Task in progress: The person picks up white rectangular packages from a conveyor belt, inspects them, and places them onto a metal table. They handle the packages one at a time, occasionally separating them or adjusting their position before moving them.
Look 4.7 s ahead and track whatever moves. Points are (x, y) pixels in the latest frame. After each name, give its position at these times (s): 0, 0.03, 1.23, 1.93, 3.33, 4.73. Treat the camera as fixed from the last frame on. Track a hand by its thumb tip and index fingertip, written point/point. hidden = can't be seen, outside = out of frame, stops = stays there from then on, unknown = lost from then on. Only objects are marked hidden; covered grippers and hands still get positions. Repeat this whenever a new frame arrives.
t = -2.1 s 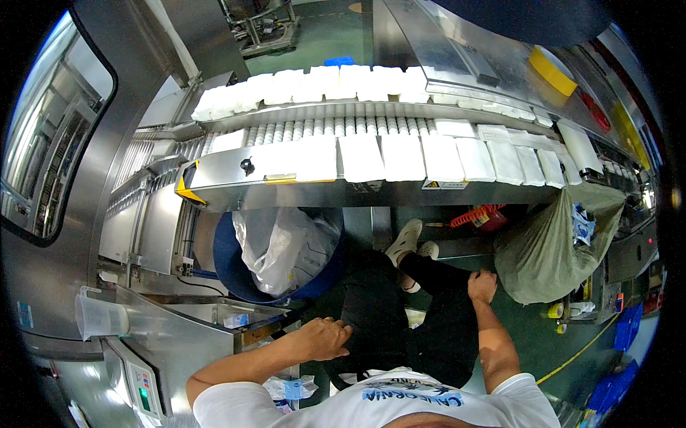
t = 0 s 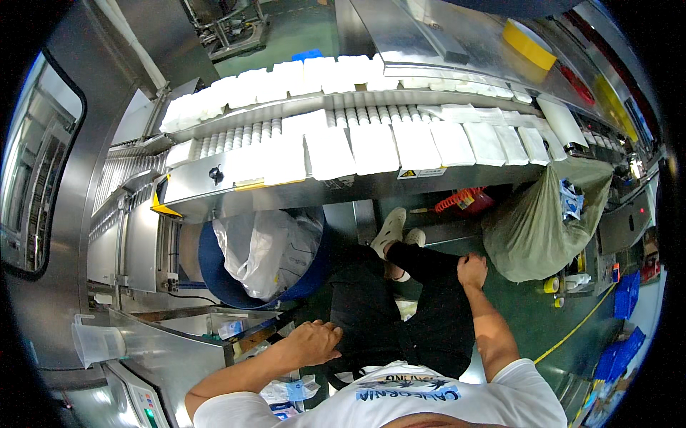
left hand: (339, 355)/(332, 336) (339, 356)/(332, 336) (335, 358)/(329, 337) (329, 344)/(326, 321) (323, 340)/(317, 319) (441, 199)/(444, 160)
right hand: (466, 257)/(470, 258) (466, 257)/(470, 258) (463, 257)/(467, 260) (523, 128)/(517, 115) (535, 178)/(543, 156) (476, 141)/(478, 124)

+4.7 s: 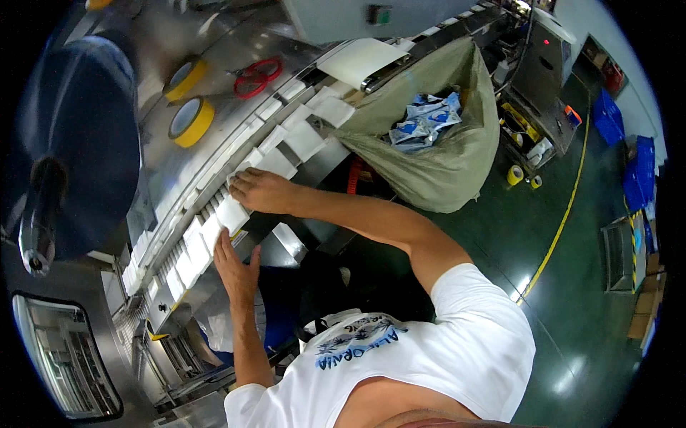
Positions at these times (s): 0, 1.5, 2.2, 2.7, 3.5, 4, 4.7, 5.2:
white folded wipe stack: (233, 214) (458, 123) (504, 143) (504, 129) (509, 110) (514, 105) (527, 163) (515, 194)
white folded wipe stack: hidden hidden hidden (450, 6) (438, 21) outside (499, 138) (471, 179)
left hand: (256, 250)/(232, 232) (452, 143)/(441, 140) (505, 164)/(498, 166) (504, 148)/(495, 149) (508, 127)/(501, 125) (514, 121)/(506, 122) (517, 176)/(497, 168) (501, 214)/(493, 201)
right hand: (244, 198)/(237, 187) (420, 30)/(423, 29) (414, 26)/(414, 25) (451, 6)/(453, 5) (440, 28)/(437, 15) (461, 5)/(463, 1) (505, 134)/(486, 132) (481, 178)/(457, 171)

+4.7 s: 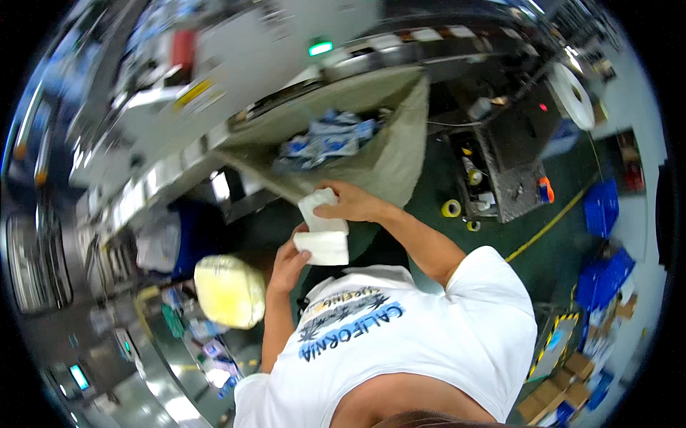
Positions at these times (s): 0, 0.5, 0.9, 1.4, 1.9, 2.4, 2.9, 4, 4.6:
white folded wipe stack: (323, 248) (275, 262) (228, 233) (216, 252) (183, 242) (143, 226) (120, 218) (106, 214) (110, 202)
white folded wipe stack: (320, 209) (257, 237) (224, 204) (219, 229) (226, 230) (195, 236) (197, 254) (154, 234) (188, 254)
left hand: (308, 251)/(315, 230) (260, 274)/(264, 261) (211, 239)/(220, 224) (201, 256)/(209, 246) (169, 248)/(179, 240) (134, 235)/(140, 222) (113, 229)/(114, 221) (101, 224)/(102, 219) (104, 210)/(106, 205)
right hand: (320, 211)/(319, 195) (254, 243)/(258, 223) (228, 202)/(239, 187) (221, 231)/(227, 223) (233, 225)/(233, 222) (195, 229)/(196, 224) (197, 247)/(198, 245) (152, 230)/(157, 225) (187, 248)/(190, 245)

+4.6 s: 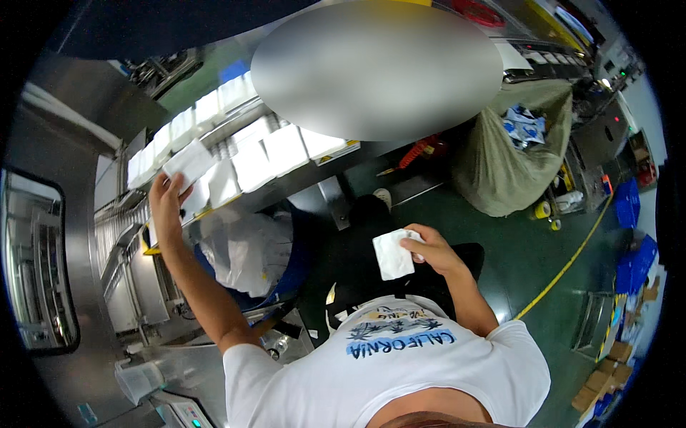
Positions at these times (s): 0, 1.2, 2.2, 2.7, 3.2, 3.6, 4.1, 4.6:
white folded wipe stack: (189, 164) (343, 111) (255, 301) (159, 399) (171, 421) (178, 419) (178, 419) (187, 393)
white folded wipe stack: (396, 254) (420, 258) (368, 207) (351, 268) (338, 269) (334, 259) (350, 258) (340, 269)
left hand: (178, 175)/(177, 169) (332, 103)/(340, 89) (235, 301)/(234, 280) (163, 409)/(161, 404) outside (170, 426)/outside (176, 425)/(161, 420) (161, 390)/(146, 381)
right hand: (401, 243)/(397, 239) (429, 244)/(423, 239) (375, 193)/(369, 187) (349, 256)/(347, 255) (334, 257)/(334, 257) (327, 248)/(328, 247) (345, 248)/(346, 249) (337, 259)/(339, 261)

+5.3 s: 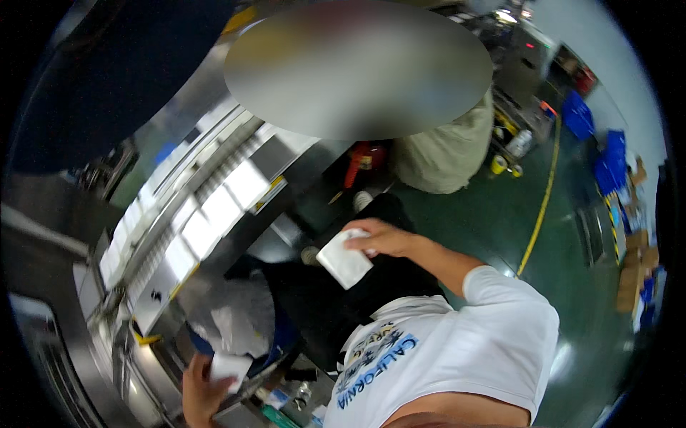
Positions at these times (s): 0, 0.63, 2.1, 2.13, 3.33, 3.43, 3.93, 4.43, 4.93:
white folded wipe stack: (229, 371) (265, 174) (269, 156) stops
white folded wipe stack: (345, 258) (360, 265) (302, 215) (302, 216) (324, 231) (322, 233) (314, 253) (235, 401) outside
crumpled white wipe: hidden hidden (343, 219) (342, 220) (364, 209) (361, 216) (356, 231) (319, 255) (328, 269)
left hand: (233, 382)/(216, 366) (262, 173)/(255, 144) (289, 220)/(301, 204) (289, 221)/(301, 205) (309, 251)/(301, 230) (316, 250)/(305, 233) (305, 263)/(297, 255) (245, 415)/(235, 413) outside
right hand: (346, 245)/(341, 243) (359, 253)/(355, 252) (322, 246)/(323, 204) (320, 246)/(322, 205) (342, 226)/(338, 207) (342, 232)/(339, 210) (343, 243)/(334, 229) (321, 261)/(303, 253) (331, 273)/(317, 268)

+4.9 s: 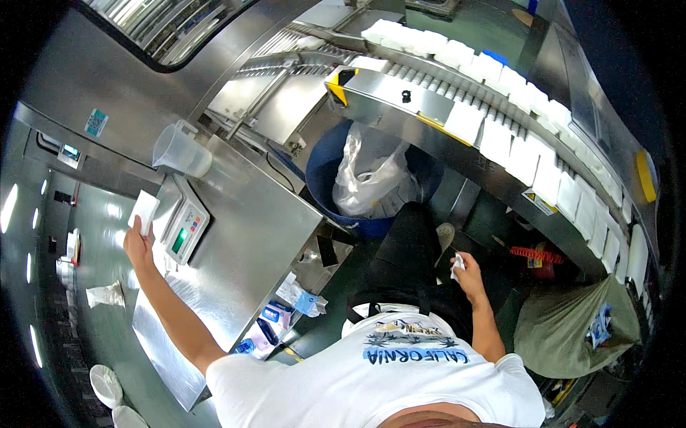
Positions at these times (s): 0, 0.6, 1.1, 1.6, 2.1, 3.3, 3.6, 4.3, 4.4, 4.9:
white folded wipe stack: (144, 211) (163, 210) (165, 211) (165, 211) hidden (503, 248) (523, 272) (522, 270) (523, 266) (525, 121)
crumpled white wipe: (458, 264) (482, 131) hidden hidden hidden (509, 292) (523, 302) (529, 314) (531, 312) (523, 301)
white embossed folded wipe: hidden hidden (454, 93) (483, 97) (459, 184) (479, 305) (496, 301) (506, 304) (508, 302) (504, 289)
left hand: (138, 216)/(143, 219) (152, 212)/(153, 224) (130, 244)/(127, 236) (150, 206)/(141, 200) (157, 207)/(157, 198) (479, 255)/(510, 225) (505, 270)/(534, 258) (515, 275)/(519, 261) (515, 266)/(516, 254) (520, 104)/(515, 103)
right hand: (455, 268)/(455, 253) (461, 129)/(460, 132) (449, 84)/(456, 86) (492, 88)/(500, 93) (473, 188)/(487, 171) (488, 311)/(504, 257) (507, 311)/(511, 273) (517, 310)/(518, 287) (518, 306)/(519, 283) (513, 294)/(515, 274)

